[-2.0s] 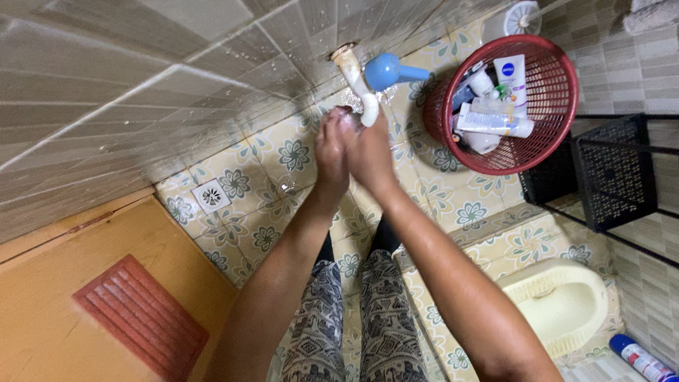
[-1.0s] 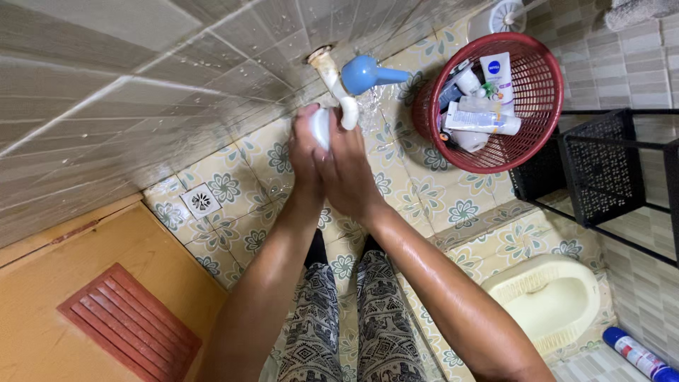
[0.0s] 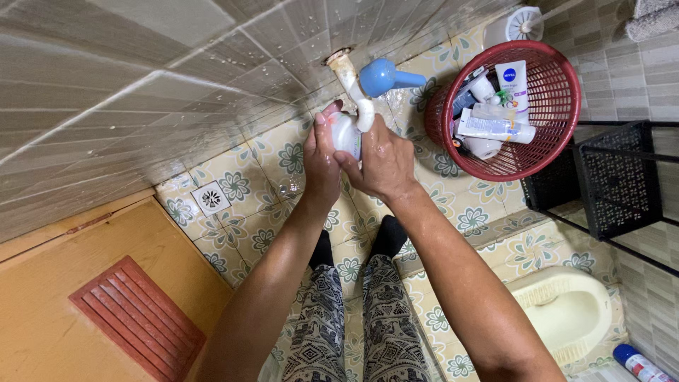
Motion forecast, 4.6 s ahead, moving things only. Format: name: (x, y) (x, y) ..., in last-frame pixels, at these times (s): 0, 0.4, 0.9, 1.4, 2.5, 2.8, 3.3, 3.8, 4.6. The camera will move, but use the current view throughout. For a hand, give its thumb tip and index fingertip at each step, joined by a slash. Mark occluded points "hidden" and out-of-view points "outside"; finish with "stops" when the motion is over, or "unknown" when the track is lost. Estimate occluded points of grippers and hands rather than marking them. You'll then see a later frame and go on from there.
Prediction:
small white cream jar: (345, 136) (342, 134) (351, 138) (333, 132) (340, 140) (345, 142) (346, 139) (334, 128) (350, 137)
left hand: (316, 118)/(337, 106) (337, 120)/(338, 103) (343, 110)/(352, 106) (309, 119)/(340, 121) (325, 123)/(349, 122) (327, 126)/(348, 121) (318, 122)/(336, 110) (316, 123)/(327, 110) (347, 122)/(348, 111)
right hand: (341, 155)/(359, 120) (347, 127)/(352, 115) (362, 137)/(362, 108) (338, 173)/(338, 130) (344, 116)/(349, 101) (351, 126)/(353, 103) (343, 149)/(342, 125) (337, 168)/(336, 152) (365, 137)/(361, 124)

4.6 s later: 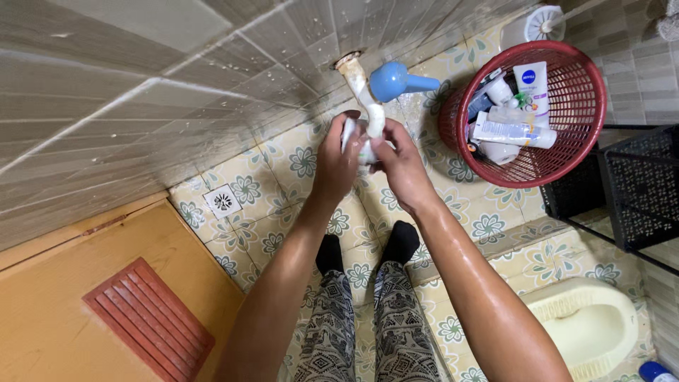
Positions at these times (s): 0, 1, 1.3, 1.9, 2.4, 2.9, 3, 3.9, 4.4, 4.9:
small white cream jar: (360, 141) (368, 152) (372, 142) (372, 139) (355, 149) (356, 147) (345, 133) (362, 141) (355, 138) (360, 143)
left hand: (357, 126)/(358, 114) (356, 121)/(370, 112) (351, 117)/(370, 111) (378, 162)/(384, 155) (336, 132)/(350, 123) (338, 132)/(355, 123) (328, 126)/(346, 125) (350, 134)/(354, 124) (349, 136)/(349, 117) (343, 134)/(352, 120)
right hand: (376, 141)/(372, 127) (386, 136)/(366, 130) (366, 147)/(377, 120) (385, 123)/(368, 134) (373, 134)/(364, 134) (365, 137)/(366, 125) (353, 156)/(350, 125) (375, 125)/(371, 115) (364, 139)/(362, 122) (363, 139)/(363, 122)

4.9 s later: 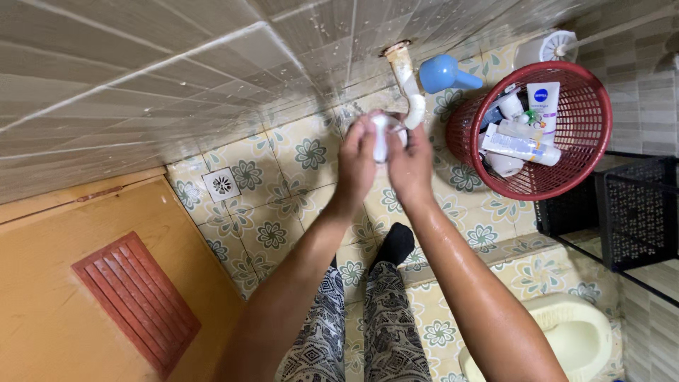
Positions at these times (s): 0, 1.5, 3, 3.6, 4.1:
small white cream jar: (385, 136) (385, 139) (369, 134) (391, 135) (374, 127)
left hand: (369, 126)/(379, 114) (382, 125)/(387, 114) (348, 114)/(377, 120) (385, 122)/(387, 114) (356, 114)/(371, 114)
right hand: (389, 132)/(391, 115) (373, 152)/(386, 112) (363, 158)/(381, 117) (416, 112)/(394, 108) (392, 132)/(376, 127)

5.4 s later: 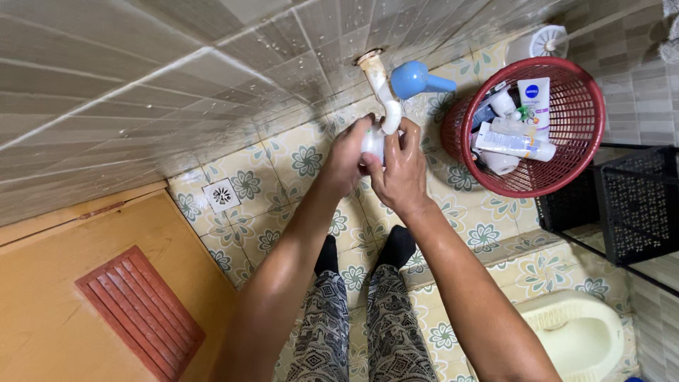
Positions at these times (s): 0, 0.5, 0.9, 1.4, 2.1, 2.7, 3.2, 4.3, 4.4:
small white cream jar: (373, 143) (363, 142) (362, 134) (369, 140) (358, 140) (370, 145) (363, 147) (376, 146) (375, 145)
left hand: (365, 122)/(379, 129) (346, 122)/(373, 139) (342, 116)/(359, 120) (354, 117)/(366, 117) (344, 121)/(360, 123) (352, 132)/(374, 148) (341, 123)/(372, 142) (359, 133)/(357, 134) (363, 139)/(356, 119)
right hand: (365, 150)/(383, 123) (366, 152)/(373, 124) (360, 135)/(371, 114) (370, 141)/(377, 125) (358, 157)/(371, 125) (363, 151)/(374, 118) (371, 124)/(365, 109) (381, 152)/(384, 132) (395, 139)/(385, 125)

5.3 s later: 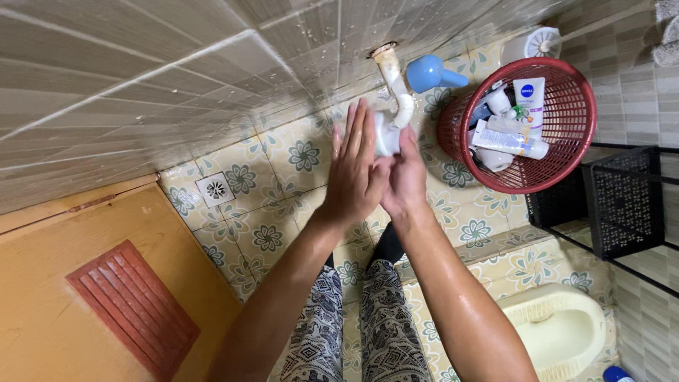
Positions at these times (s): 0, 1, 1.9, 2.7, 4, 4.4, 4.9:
left hand: (385, 161)/(367, 112) (380, 164)/(358, 110) (353, 144)/(362, 100) (355, 141)/(370, 99) (387, 152)/(373, 111) (375, 164)/(364, 112) (389, 146)/(359, 110)
right hand: (407, 130)/(392, 113) (392, 134)/(396, 115) (397, 143)/(411, 120) (402, 140)/(407, 118) (404, 126)/(389, 123) (401, 131)/(393, 117) (394, 129)/(395, 120)

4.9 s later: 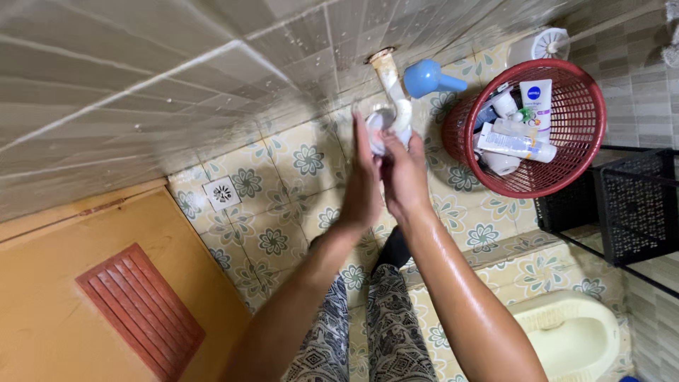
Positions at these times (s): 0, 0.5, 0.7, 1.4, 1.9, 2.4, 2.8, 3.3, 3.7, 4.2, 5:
small white cream jar: (383, 133) (366, 131) (380, 135) (372, 141) (379, 147) (374, 169) (338, 234) outside hidden hidden hidden
blue tap handle: (429, 79) (429, 79) (429, 79) (429, 79) (429, 79) (426, 83) (429, 83) (444, 142) (444, 142) (444, 142) hidden
left hand: (380, 149)/(352, 114) (350, 133)/(360, 115) (375, 139)/(371, 109) (358, 119)/(380, 118) (360, 129)/(368, 120) (368, 150)/(361, 137) (306, 219)/(323, 205) outside/(271, 364) unknown
right hand: (388, 133)/(389, 123) (389, 129)/(403, 112) (401, 114)/(384, 115) (385, 155)/(392, 130) (377, 164)/(384, 127) (420, 104)/(452, 70) (410, 87)/(437, 89) outside/(352, 357) unknown

